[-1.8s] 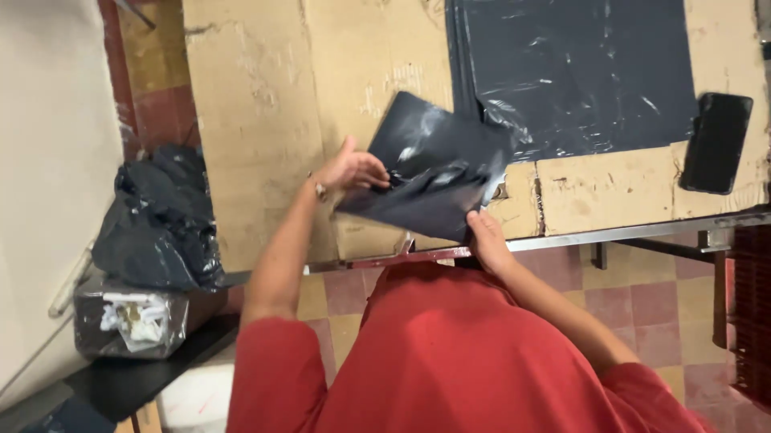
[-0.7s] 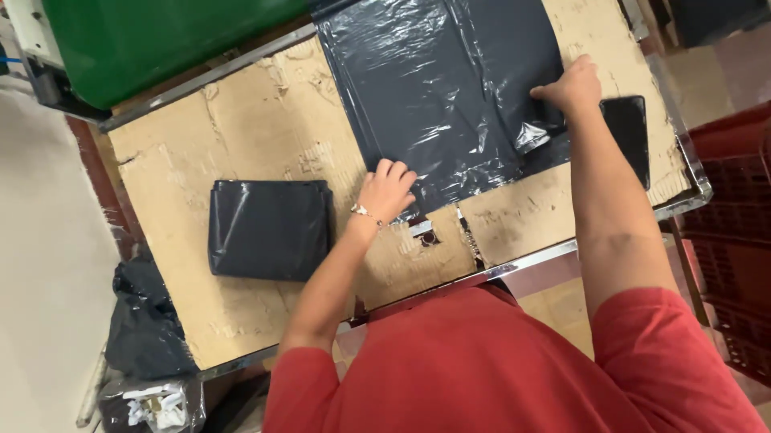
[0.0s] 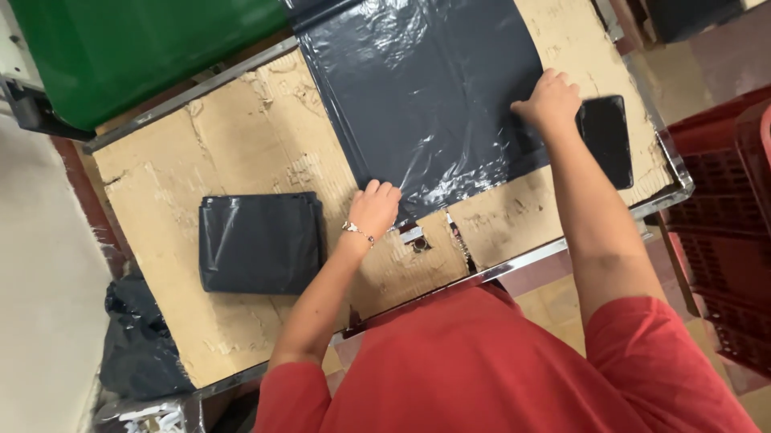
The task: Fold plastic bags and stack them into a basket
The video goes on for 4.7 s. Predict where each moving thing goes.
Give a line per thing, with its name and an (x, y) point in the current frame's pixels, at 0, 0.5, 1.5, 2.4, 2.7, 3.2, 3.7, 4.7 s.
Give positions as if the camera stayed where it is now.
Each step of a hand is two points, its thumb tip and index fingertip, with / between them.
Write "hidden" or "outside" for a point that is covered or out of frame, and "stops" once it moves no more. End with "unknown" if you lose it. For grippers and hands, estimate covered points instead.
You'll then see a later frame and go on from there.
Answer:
black plastic bag bundle: (419, 99) (418, 89) (429, 91) (425, 160) (453, 257) (421, 124) (411, 130) (414, 132)
left hand: (394, 205)/(391, 203) (395, 228)/(392, 197) (386, 188)/(383, 183) (444, 365)/(467, 354) outside (266, 61)/(299, 65) (307, 93)/(283, 91) (373, 126)/(386, 123)
right hand: (510, 106)/(549, 80) (512, 113)/(550, 92) (477, 160)/(481, 163) (559, 224)/(569, 208) (715, 215)/(742, 213) (490, 1)/(497, 3) (451, 15)/outside (441, 26)/(439, 9)

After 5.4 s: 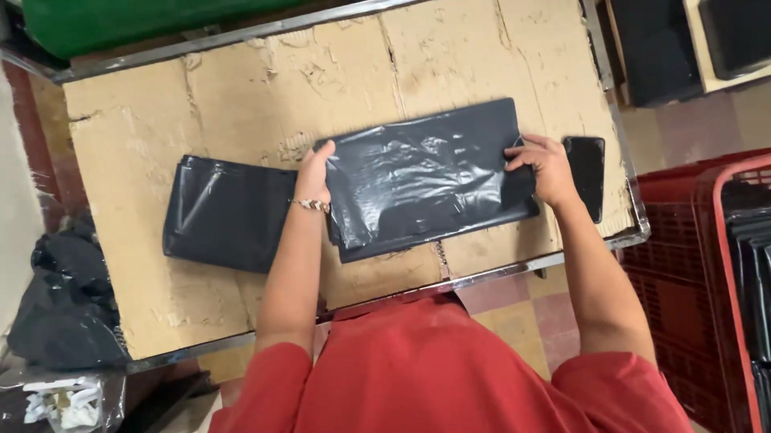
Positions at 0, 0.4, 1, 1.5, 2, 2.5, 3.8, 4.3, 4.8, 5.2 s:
black plastic bag bundle: (428, 178) (423, 182) (467, 191) (492, 187) (486, 200) (218, 226) (675, 312) outside outside outside
left hand: (332, 135)/(324, 137) (370, 217)/(351, 196) (449, 164)/(443, 190) (452, 160)/(439, 146) (450, 170)/(443, 165) (173, 223)/(151, 231) (640, 269)/(634, 203) outside outside (761, 337)/outside
right hand: (510, 166)/(508, 168) (520, 206)/(507, 189) (468, 248)/(462, 249) (510, 221)/(495, 222) (515, 226)/(509, 218) (288, 219)/(288, 207) (676, 310)/(695, 309) outside outside outside

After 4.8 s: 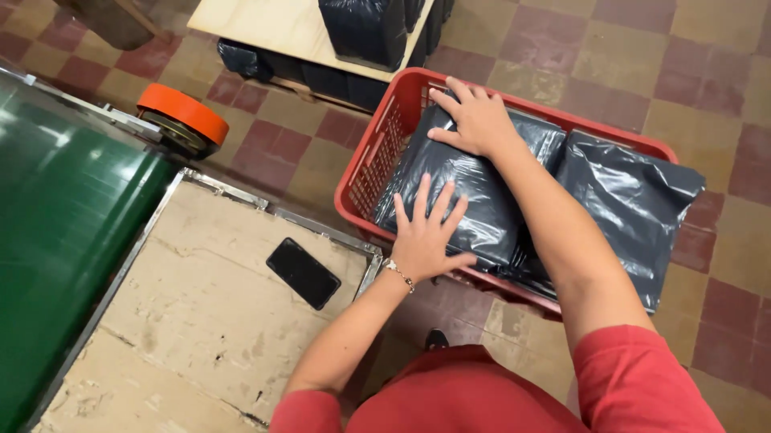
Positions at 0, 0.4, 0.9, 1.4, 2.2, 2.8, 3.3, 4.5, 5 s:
black plastic bag bundle: (464, 186) (459, 183) (449, 183) (432, 214) hidden hidden hidden hidden hidden
left hand: (477, 256)/(464, 195) (452, 260)/(456, 187) (452, 252)/(449, 186) (423, 319)/(415, 277) outside outside outside outside outside
right hand: (430, 133)/(433, 91) (416, 124)/(425, 91) (409, 126)/(421, 94) (412, 142)/(418, 105) (216, 402)/(200, 381) (208, 404)/(201, 377) (114, 361)/(122, 350) (118, 347)/(126, 347) outside

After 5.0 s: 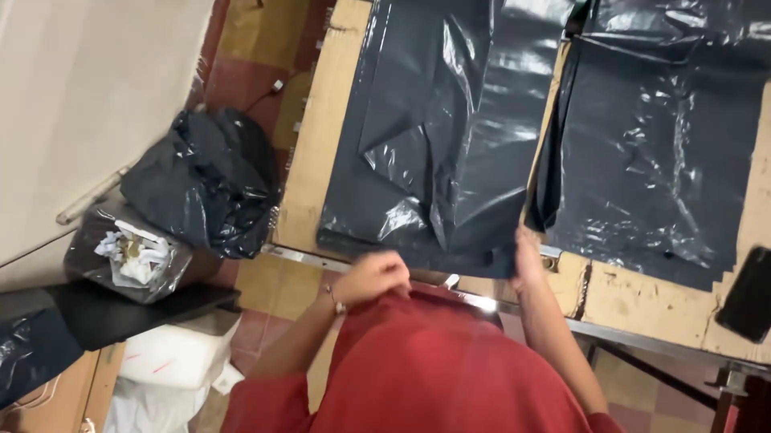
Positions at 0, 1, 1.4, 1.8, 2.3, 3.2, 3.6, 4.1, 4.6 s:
black plastic bag bundle: (440, 132) (429, 153) (436, 141) (452, 183) (470, 187) (452, 114) (446, 113) (441, 175) (442, 186)
left hand: (411, 265)/(408, 272) (337, 185)/(343, 184) (371, 255)/(363, 208) (302, 271)/(315, 260) (249, 187)/(256, 168) (364, 135)/(350, 126) (448, 152)/(447, 126) (327, 108)/(346, 110) (375, 213)/(374, 194)
right hand: (509, 220)/(504, 221) (500, 235)/(503, 242) (504, 221)/(527, 195) (567, 280)/(563, 257) (646, 254)/(661, 246) (520, 59)/(552, 44) (515, 48)/(528, 36) (511, 202)/(512, 206) (505, 254)/(498, 220)

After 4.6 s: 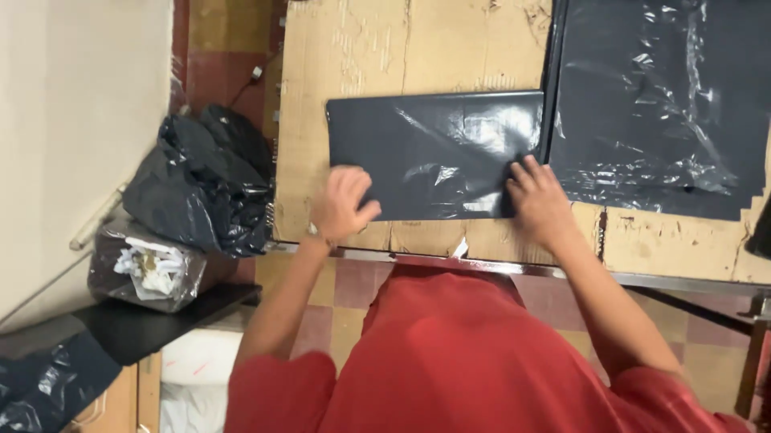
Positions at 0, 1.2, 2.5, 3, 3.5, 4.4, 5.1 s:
black plastic bag bundle: (436, 156) (457, 174) (405, 149) stops
black plastic bag bundle: (657, 102) (657, 102) (653, 76) (678, 69) (737, 114) (635, 77) (616, 95)
left hand: (372, 195)/(368, 175) (405, 144)/(389, 140) (651, 180)/(665, 164) (650, 203)/(657, 151) (585, 261)/(628, 250) (523, 107)/(533, 120) (607, 149)/(589, 117)
right hand: (513, 215)/(502, 181) (512, 215)/(505, 216) (721, 148)/outside outside outside outside (705, 31)/(756, 12)

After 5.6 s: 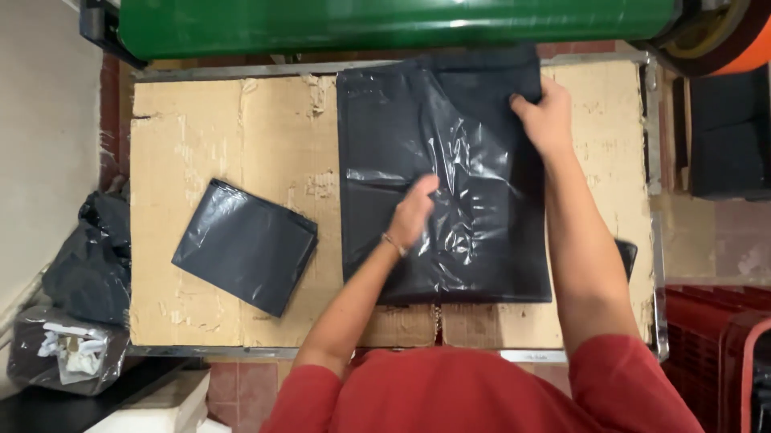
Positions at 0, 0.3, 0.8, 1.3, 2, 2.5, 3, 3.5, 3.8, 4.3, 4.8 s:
black plastic bag bundle: (443, 180) (441, 237) (445, 244) (453, 250) (504, 261) (490, 292) (236, 245) (214, 247) (226, 243) (232, 300) outside
left hand: (422, 196)/(436, 178) (335, 169)/(377, 173) (359, 217)/(348, 198) (428, 326)/(417, 325) (459, 231)/(441, 224) (433, 314)/(412, 305) (185, 226)/(171, 231) (213, 246)/(173, 216) (229, 247)/(192, 214) (221, 275)/(214, 257) outside
right hand: (515, 101)/(520, 93) (532, 259)/(535, 254) (543, 291)/(532, 280) (424, 324)/(424, 298) (523, 310)/(513, 306) (493, 312)/(497, 298) (282, 276)/(290, 271) (237, 306)/(227, 277) (227, 313)/(214, 283) (236, 322)/(264, 265) outside

